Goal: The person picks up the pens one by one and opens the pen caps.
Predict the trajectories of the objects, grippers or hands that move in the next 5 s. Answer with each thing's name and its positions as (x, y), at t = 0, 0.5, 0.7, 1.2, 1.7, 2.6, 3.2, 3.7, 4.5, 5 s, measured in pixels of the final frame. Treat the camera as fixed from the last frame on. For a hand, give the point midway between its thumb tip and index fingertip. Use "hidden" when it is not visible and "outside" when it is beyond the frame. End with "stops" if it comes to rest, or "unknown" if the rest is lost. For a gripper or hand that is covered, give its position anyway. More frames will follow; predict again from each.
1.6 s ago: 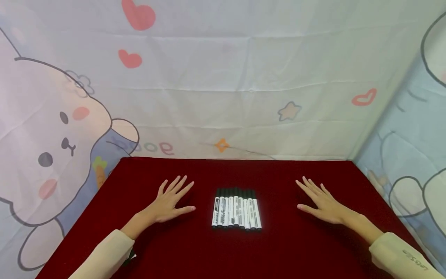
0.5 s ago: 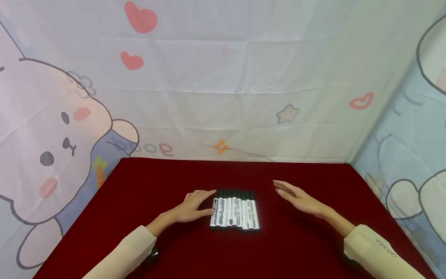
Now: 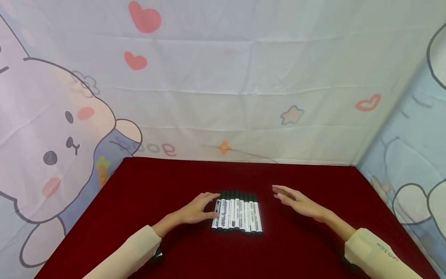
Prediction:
white marker pen: (216, 215) (216, 215) (215, 214) (211, 209) (208, 205) (209, 200) (218, 201) (223, 199) (231, 200) (230, 200)
black pen cap: (220, 195) (219, 195) (219, 195) (219, 193) (219, 192) (225, 193) (237, 198) (244, 199) (253, 201) (252, 200)
left hand: (218, 200) (217, 202) (217, 202) (213, 200) (210, 198) (211, 194) (219, 196) (224, 194) (232, 198) (233, 199)
right hand: (272, 188) (271, 189) (271, 190) (273, 192) (273, 194) (270, 197) (258, 188) (248, 192) (244, 198) (243, 199)

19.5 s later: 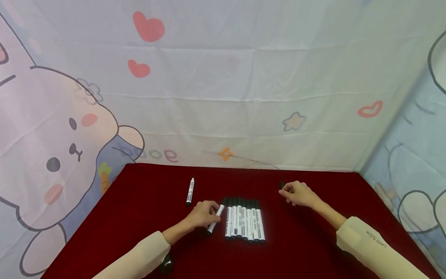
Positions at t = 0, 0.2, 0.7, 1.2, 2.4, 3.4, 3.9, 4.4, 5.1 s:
white marker pen: (215, 219) (213, 215) (213, 205) (225, 212) (235, 218) (233, 214) (233, 210) (204, 198) (210, 203)
black pen cap: (224, 201) (222, 198) (227, 194) (242, 207) (257, 221) (253, 215) (253, 211) (296, 200) (284, 205)
left hand: (218, 210) (216, 205) (216, 199) (225, 207) (236, 214) (238, 212) (237, 208) (208, 194) (212, 199)
right hand: (275, 191) (276, 193) (270, 200) (261, 206) (250, 220) (243, 214) (244, 212) (281, 196) (277, 203)

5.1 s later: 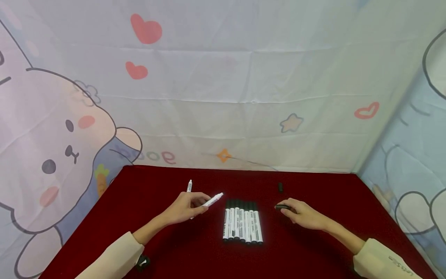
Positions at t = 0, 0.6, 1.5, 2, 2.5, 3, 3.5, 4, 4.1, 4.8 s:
white marker pen: (208, 205) (196, 196) (185, 188) (183, 189) (183, 191) stops
black pen cap: (282, 207) (280, 210) (278, 214) (276, 216) (272, 216) (271, 218) (271, 218) (274, 215) (274, 213) (284, 195)
left hand: (209, 201) (200, 191) (188, 184) (186, 185) (186, 186) (186, 186) (187, 187) (189, 185) (191, 185) (210, 195)
right hand: (274, 205) (273, 208) (274, 211) (272, 213) (268, 214) (268, 215) (268, 215) (270, 213) (271, 211) (279, 196)

